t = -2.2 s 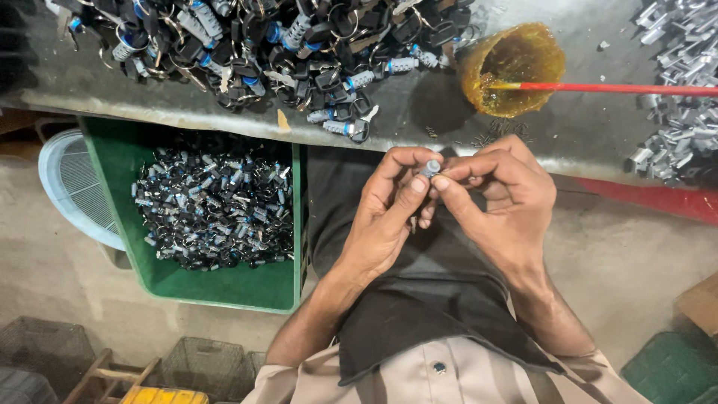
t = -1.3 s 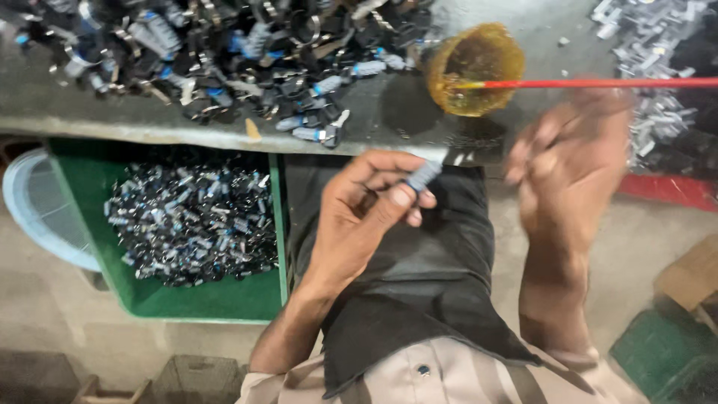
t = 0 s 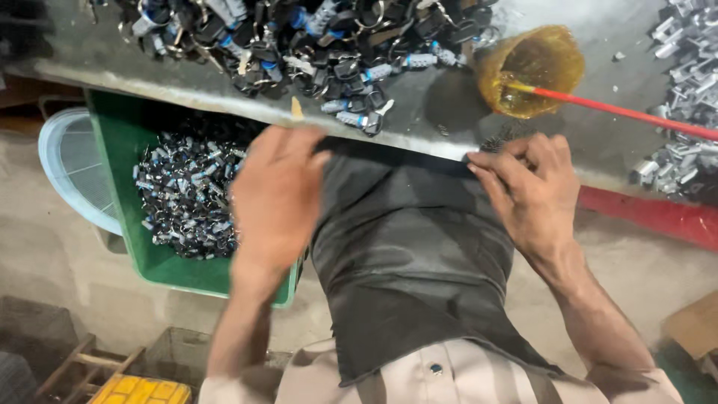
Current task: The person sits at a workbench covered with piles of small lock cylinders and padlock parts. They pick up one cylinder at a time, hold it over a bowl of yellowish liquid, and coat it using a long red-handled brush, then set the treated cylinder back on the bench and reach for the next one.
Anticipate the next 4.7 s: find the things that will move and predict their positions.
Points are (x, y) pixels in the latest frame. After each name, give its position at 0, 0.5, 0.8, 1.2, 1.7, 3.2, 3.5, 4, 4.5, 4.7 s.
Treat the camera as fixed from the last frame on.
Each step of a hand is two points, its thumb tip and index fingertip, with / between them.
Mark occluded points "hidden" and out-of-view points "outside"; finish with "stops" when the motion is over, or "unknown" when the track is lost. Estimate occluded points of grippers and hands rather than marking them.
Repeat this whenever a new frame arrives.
grey lock cylinder with keys: (352, 119) (368, 124) (394, 205) (429, 194) (378, 213) (393, 198) (379, 202) (394, 185) (416, 197) (428, 203)
left hand: (322, 157)/(320, 133) (368, 127)/(356, 116) (398, 165)/(409, 187) (435, 205)/(441, 181) (388, 207)/(392, 182) (402, 206)/(399, 181) (393, 204)/(394, 188) (389, 194)/(400, 175) (405, 209)/(413, 190) (415, 215)/(426, 193)
right hand: (476, 174)/(476, 157) (491, 185)/(502, 184) (456, 184)/(466, 177) (458, 201)/(461, 190) (435, 202)/(442, 190) (424, 192)/(426, 183) (400, 201)/(400, 194) (425, 213)/(441, 204) (429, 208)/(443, 199) (468, 216)/(489, 166)

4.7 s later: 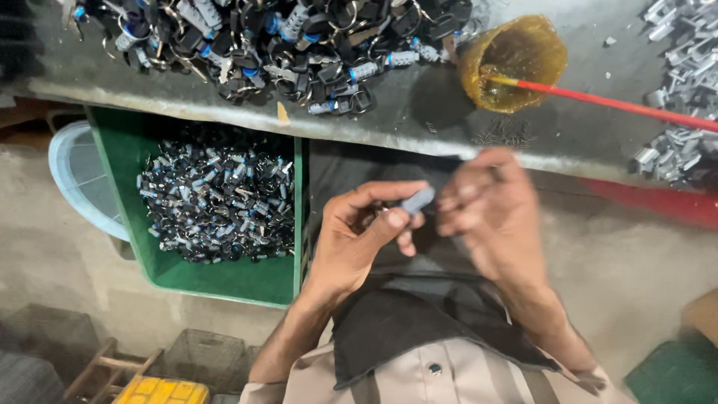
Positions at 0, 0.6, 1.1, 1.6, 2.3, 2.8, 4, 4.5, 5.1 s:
long red-handled brush: (608, 102) (641, 124) (623, 116) stops
grey lock cylinder with keys: (416, 202) (460, 107) (334, 203) hidden hidden hidden hidden hidden hidden
left hand: (403, 215)/(414, 192) (434, 122)/(453, 117) (313, 200)/(356, 173) (384, 143)/(377, 129) (415, 160)/(414, 151) (411, 156)/(410, 148) (451, 175)/(452, 168) (455, 159)/(454, 155) (450, 173)/(453, 172)
right hand: (455, 214)/(476, 161) (685, 135)/(682, 130) (505, 171)/(506, 148) (443, 165)/(440, 135) (466, 147)/(472, 137) (488, 146)/(486, 131) (468, 177)/(478, 167) (468, 171)/(476, 163) (465, 177)/(477, 172)

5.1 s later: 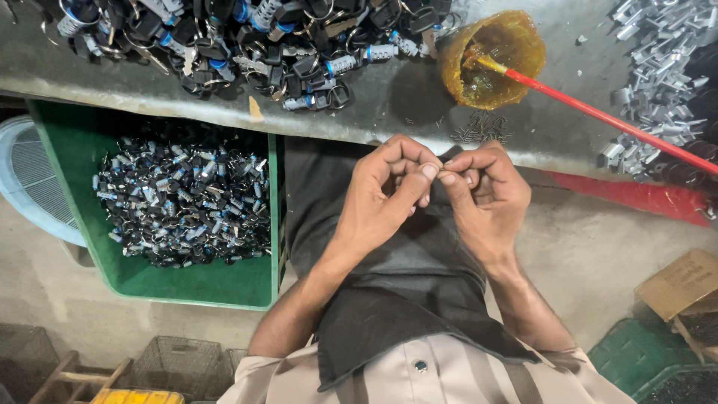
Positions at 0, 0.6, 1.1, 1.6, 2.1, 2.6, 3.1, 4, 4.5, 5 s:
long red-handled brush: (599, 116) (599, 116) (599, 116) (599, 116) (599, 116) (612, 111) (589, 103) stops
grey lock cylinder with keys: (381, 52) (381, 52) (372, 85) (409, 174) (422, 194) (446, 92) (349, 180) hidden hidden hidden
grey lock cylinder with keys: (341, 65) (341, 65) (341, 65) (341, 65) (341, 65) (341, 65) (341, 65) (311, 70) (404, 174) (413, 188)
left hand: (429, 170)/(432, 168) (395, 119)/(394, 99) (367, 86)/(357, 79) (402, 187)/(410, 167) (408, 196)/(426, 180) (420, 109)/(438, 101) (328, 177)/(366, 159) (322, 72)/(304, 47) (397, 186)/(405, 165) (396, 196)/(412, 182)
right hand: (442, 173)/(454, 168) (484, 175)/(485, 185) (455, 182)/(469, 173) (419, 188)/(436, 181) (433, 204)/(471, 151) (652, 125)/(642, 121) (495, 166)/(497, 142) (454, 175)/(456, 165) (418, 188)/(434, 179) (417, 196)/(445, 173)

